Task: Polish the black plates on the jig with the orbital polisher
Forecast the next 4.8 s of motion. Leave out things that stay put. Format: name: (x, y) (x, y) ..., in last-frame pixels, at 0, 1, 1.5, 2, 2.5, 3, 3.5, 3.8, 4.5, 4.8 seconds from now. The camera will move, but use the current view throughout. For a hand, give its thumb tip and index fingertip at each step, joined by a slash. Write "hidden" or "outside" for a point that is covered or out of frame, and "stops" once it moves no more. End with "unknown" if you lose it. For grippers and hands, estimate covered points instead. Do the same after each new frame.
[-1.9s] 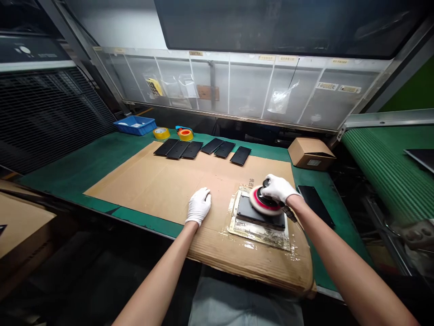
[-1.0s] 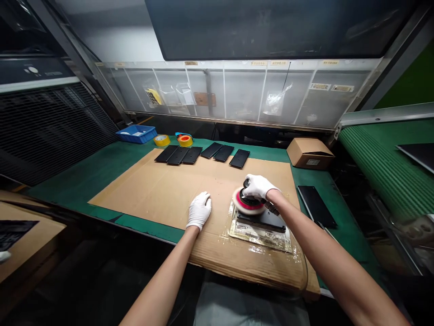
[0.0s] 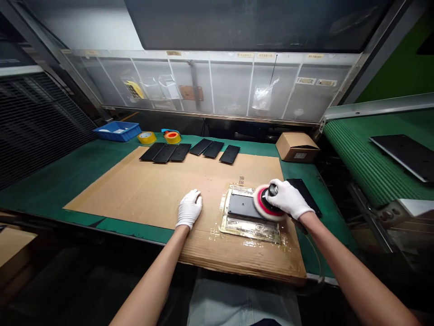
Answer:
orbital polisher with red and white pad: (270, 200) (263, 212) (239, 195) (252, 211) (253, 194) (235, 206) (236, 198) (236, 209) (260, 196) (269, 212)
right hand: (268, 194)/(269, 187) (263, 207)/(264, 198) (236, 189)/(236, 182) (255, 210)/(252, 200) (251, 187)/(252, 180) (236, 202)/(235, 194) (234, 192)/(234, 184) (239, 204)/(237, 196) (260, 193)/(261, 186) (268, 208)/(268, 198)

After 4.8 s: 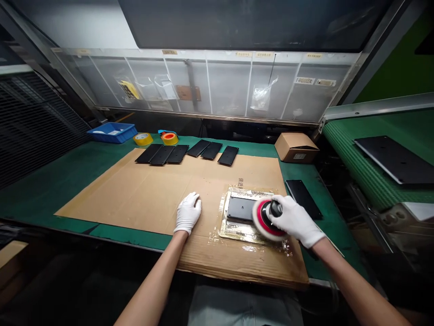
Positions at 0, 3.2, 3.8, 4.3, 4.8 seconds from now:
orbital polisher with red and white pad: (271, 216) (275, 189) stops
black rectangular plate: (246, 210) (199, 217) (177, 185) (166, 199) (166, 199)
black rectangular plate: (394, 158) (251, 230) (270, 240) (250, 252) (250, 272)
metal utility knife: (327, 240) (327, 240) (327, 240) (327, 240) (321, 233)
left hand: (199, 201)/(200, 196) (210, 233)/(204, 225) (181, 203)/(168, 184) (264, 277)/(261, 253) (256, 289)/(271, 273)
right hand: (269, 212)/(269, 201) (256, 252)/(258, 216) (270, 263)/(275, 230) (253, 296)/(251, 248) (325, 238)/(322, 231)

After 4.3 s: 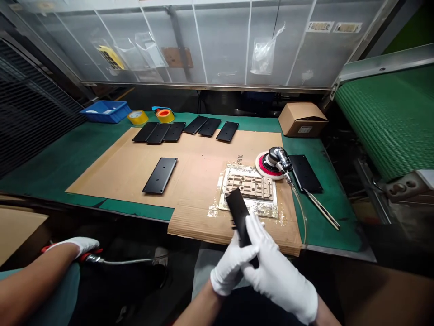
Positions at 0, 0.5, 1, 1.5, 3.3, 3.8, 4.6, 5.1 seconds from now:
black rectangular plate: (241, 222) (240, 240) (242, 230) (240, 232) (253, 251) (235, 323) outside outside
metal utility knife: (323, 209) (316, 205) (257, 237) (253, 253) hidden (283, 262) (269, 310) (266, 317)
left hand: (252, 243)/(253, 223) (245, 253)/(261, 240) (262, 269)/(253, 244) (262, 270)/(255, 239) (245, 245)/(247, 224) (238, 322)/(243, 286) outside/(241, 301) outside/(241, 303)
right hand: (242, 258)/(243, 219) (319, 209)/(317, 204) (273, 252)/(259, 230) (272, 266)/(258, 244) unknown

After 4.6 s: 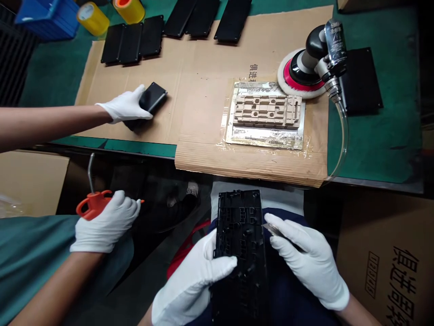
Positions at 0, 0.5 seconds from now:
right hand: (273, 238)/(265, 219) (275, 247)/(267, 224)

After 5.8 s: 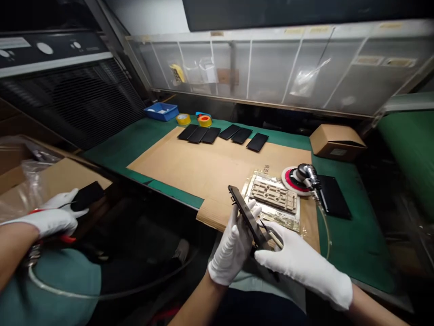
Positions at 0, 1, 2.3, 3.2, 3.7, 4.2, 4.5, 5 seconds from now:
black rectangular plate: (250, 222) (263, 286) (260, 298) (259, 302) (257, 308) (258, 303) stops
metal utility knife: hidden (291, 262) (290, 307) outside (362, 242) (312, 280) (290, 291) (287, 293)
left hand: (236, 220)/(246, 200) (269, 275)/(273, 273) (265, 282)/(262, 277) (262, 281)/(256, 281) (255, 271)/(253, 269) (263, 277)/(259, 273) (267, 281)/(259, 282) (267, 281)/(260, 285)

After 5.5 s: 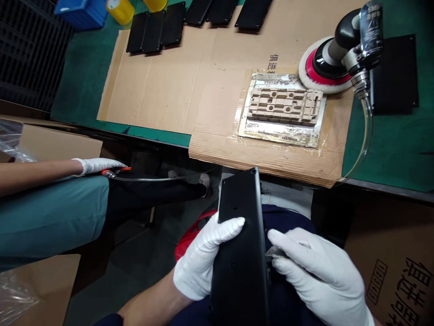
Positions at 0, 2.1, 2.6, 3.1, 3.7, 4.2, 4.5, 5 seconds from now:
orbital polisher with red and white pad: (334, 55) (328, 37) outside (316, 41) (248, 68) (250, 77) (247, 87) (252, 87)
black rectangular plate: (239, 245) hidden (261, 21) hidden (209, 53) (209, 53) (209, 53) hidden
metal utility knife: (277, 253) hidden (414, 114) stops
left hand: (248, 225)/(241, 221) (291, 125)/(315, 83) (294, 129)/(309, 98) (260, 101)/(260, 113) (197, 95)/(201, 94) stops
right hand: (281, 256)/(269, 235) (320, 42)/(333, 26) (338, 10)/outside (311, 53)/(318, 33) (254, 70)/(260, 68) (256, 77)/(263, 74) (252, 80)/(258, 78) (257, 83)/(265, 78)

